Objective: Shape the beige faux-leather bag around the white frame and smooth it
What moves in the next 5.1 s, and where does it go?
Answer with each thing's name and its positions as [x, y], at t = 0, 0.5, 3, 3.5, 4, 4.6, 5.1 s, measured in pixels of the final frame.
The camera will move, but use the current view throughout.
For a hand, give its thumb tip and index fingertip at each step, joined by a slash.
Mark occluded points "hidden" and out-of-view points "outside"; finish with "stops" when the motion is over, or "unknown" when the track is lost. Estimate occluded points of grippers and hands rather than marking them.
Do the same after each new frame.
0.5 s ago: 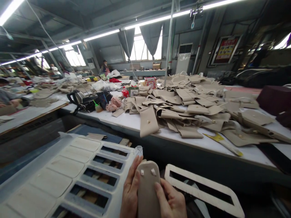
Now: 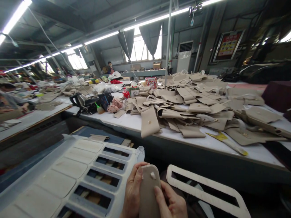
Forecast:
beige faux-leather bag with studded base: [150, 193] [152, 193] [156, 203] [158, 209] [159, 198] [156, 194] [155, 188]
left hand: [141, 167]/[147, 168] [140, 178]/[143, 160] [158, 184]/[160, 173] [159, 185]/[162, 174] [149, 172]/[159, 166] [151, 177]/[151, 166] [155, 172]/[150, 167]
right hand: [156, 186]/[153, 177] [160, 170]/[155, 171] unknown

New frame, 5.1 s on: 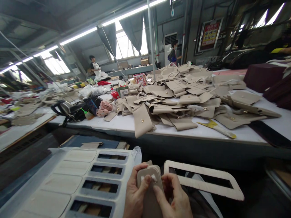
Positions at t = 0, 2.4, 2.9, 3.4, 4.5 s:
beige faux-leather bag with studded base: [151, 191] [140, 174] [140, 190] [140, 210] [150, 198]
left hand: [149, 174]/[145, 168] [139, 169]/[142, 171] unknown

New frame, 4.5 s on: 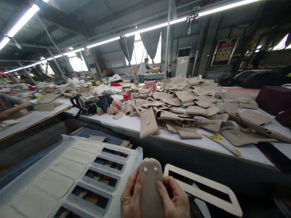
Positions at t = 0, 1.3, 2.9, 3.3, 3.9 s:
beige faux-leather bag with studded base: [151, 189] [151, 196] [150, 196] [150, 201] [150, 207]
left hand: [142, 177]/[144, 175] [150, 195]/[137, 168] [144, 180]/[157, 178] [154, 191]/[160, 180] [155, 191]/[160, 179]
right hand: [158, 179]/[157, 185] [162, 203]/[162, 184] [160, 203]/[158, 217] [159, 208]/outside outside

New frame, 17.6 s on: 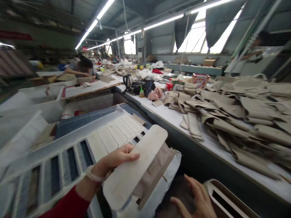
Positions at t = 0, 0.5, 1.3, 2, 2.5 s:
beige faux-leather bag shell with gold clasp: [232, 199] [232, 199] [232, 199] outside outside
white oblong panel with fabric lining: [139, 168] [284, 195] outside outside [246, 217]
left hand: [141, 158]/[141, 162] [208, 148]/[220, 157] [252, 199]/[238, 180] [211, 180]/[220, 184] unknown
right hand: [180, 197]/[188, 175] outside outside outside outside/[259, 217]

